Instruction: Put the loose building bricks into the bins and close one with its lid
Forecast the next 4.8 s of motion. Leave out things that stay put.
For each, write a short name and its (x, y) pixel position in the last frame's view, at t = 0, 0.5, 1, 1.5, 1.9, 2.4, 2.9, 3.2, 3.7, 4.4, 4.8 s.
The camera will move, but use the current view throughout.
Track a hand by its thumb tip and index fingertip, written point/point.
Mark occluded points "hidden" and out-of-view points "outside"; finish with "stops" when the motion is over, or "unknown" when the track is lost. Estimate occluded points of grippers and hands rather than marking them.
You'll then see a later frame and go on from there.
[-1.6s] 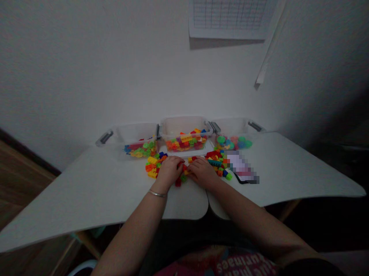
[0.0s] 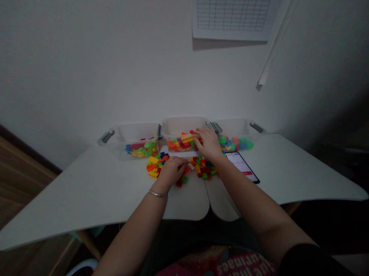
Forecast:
white brick: hidden hidden hidden hidden (193, 154) (199, 126) hidden hidden hidden hidden hidden
left hand: (185, 164)/(189, 163) (165, 156)/(160, 148) (167, 159)/(163, 158) (168, 160)/(166, 158) (167, 161)/(166, 158) (167, 160)/(166, 158) (167, 161)/(167, 159) (168, 161)/(167, 159) (169, 160)/(169, 158) (181, 165)/(180, 164) (184, 167)/(185, 167)
right hand: (195, 138)/(193, 133) (190, 167)/(189, 161) (191, 167)/(190, 164) (191, 167)/(191, 164) (196, 156)/(193, 152) (203, 129)/(199, 126) (193, 137)/(193, 132) (193, 140)/(192, 133) (187, 169)/(183, 163) stops

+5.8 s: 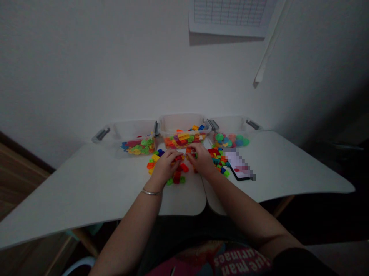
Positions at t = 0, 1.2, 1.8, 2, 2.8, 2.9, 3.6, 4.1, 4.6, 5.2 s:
small orange brick: (184, 167) (184, 167) (184, 167) (184, 167) (184, 166) (184, 167) (185, 166) (194, 144) (200, 129) hidden
left hand: (179, 160)/(183, 155) (181, 163)/(179, 159) (179, 163)/(180, 157) (181, 165)/(182, 158) (170, 159)/(169, 154) (169, 159)/(167, 153) (164, 158)/(164, 153) (163, 159)/(163, 155) (165, 160)/(165, 158) (165, 158)/(166, 154)
right hand: (188, 153)/(186, 148) (189, 152)/(185, 146) (185, 164)/(181, 157) (185, 164)/(181, 158) (183, 167)/(181, 163) (182, 168)/(181, 165) (183, 169)/(183, 165) (197, 147)/(195, 144) (202, 129)/(198, 129) (196, 136)/(198, 129)

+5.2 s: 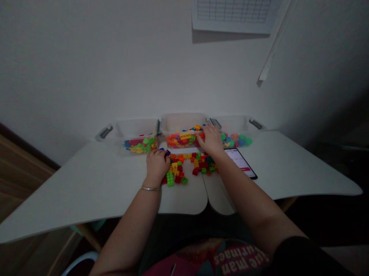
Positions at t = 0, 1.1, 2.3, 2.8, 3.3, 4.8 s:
purple brick: (167, 153) (181, 160) (205, 125) hidden hidden hidden
left hand: (167, 156)/(168, 152) (180, 163)/(182, 157) (166, 155)/(165, 148) (169, 157)/(169, 153) (173, 159)/(172, 157) (175, 159)/(174, 156)
right hand: (197, 135)/(200, 128) (187, 165)/(181, 156) (210, 128)/(203, 123) (196, 134)/(197, 131) (194, 145)/(193, 135) (188, 160)/(184, 157)

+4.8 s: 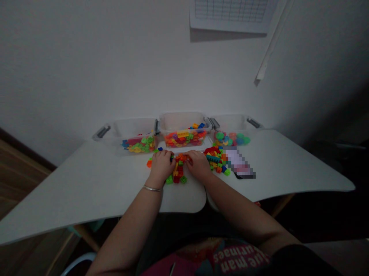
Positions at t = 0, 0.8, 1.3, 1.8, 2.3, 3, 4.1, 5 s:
light orange brick: (182, 157) (196, 127) hidden hidden hidden hidden hidden hidden
orange brick: hidden hidden hidden (183, 158) (183, 160) (187, 160) (202, 125) hidden
left hand: (174, 159)/(172, 156) (172, 159)/(170, 157) (171, 159)/(171, 157) (171, 158)/(172, 157) (171, 158)/(172, 157) (167, 155)/(164, 149) (166, 156)/(165, 154) (166, 156)/(166, 156)
right hand: (187, 160)/(183, 156) (201, 129)/(198, 126) (197, 130)/(195, 129) (185, 159)/(180, 156) (186, 161)/(181, 156) (186, 161)/(184, 158) (202, 126)/(200, 125) (195, 131)/(194, 124)

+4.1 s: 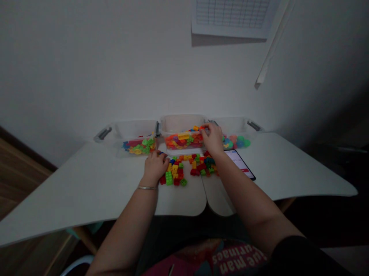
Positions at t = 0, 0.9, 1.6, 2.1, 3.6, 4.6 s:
blue brick: hidden (165, 155) (174, 153) (183, 162) (197, 137) hidden
left hand: (167, 158)/(166, 156) (167, 158)/(168, 157) (173, 157)/(176, 156) (180, 165)/(183, 166) (165, 159)/(167, 154) (168, 156)/(161, 149)
right hand: (203, 129)/(202, 128) (197, 133)/(195, 127) (191, 160)/(186, 155) (185, 166)/(180, 162) (198, 141)/(198, 140) (196, 131)/(197, 134)

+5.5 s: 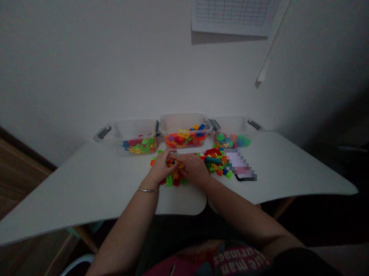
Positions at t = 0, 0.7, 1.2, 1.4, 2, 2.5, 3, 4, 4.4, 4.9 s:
large yellow brick: (178, 163) (184, 158) (201, 127) (198, 126) (184, 131) stops
small green brick: hidden hidden hidden hidden hidden hidden hidden (178, 159) (187, 153) (203, 124)
left hand: (178, 163)/(176, 151) (167, 155)/(166, 152) (165, 157)/(165, 155) (164, 157)/(164, 153) (166, 157)/(166, 156) (165, 158)/(166, 156) (162, 156)/(167, 151) (173, 158)/(176, 156) (163, 157)/(161, 155) (163, 158)/(162, 155)
right hand: (182, 167)/(175, 161) (185, 161)/(183, 156) (204, 128)/(205, 123) (201, 125)/(199, 122) (191, 131)/(194, 133) (193, 138)/(191, 128) (184, 161)/(179, 153) (180, 163)/(177, 159) (187, 156)/(184, 152) (202, 128)/(198, 124)

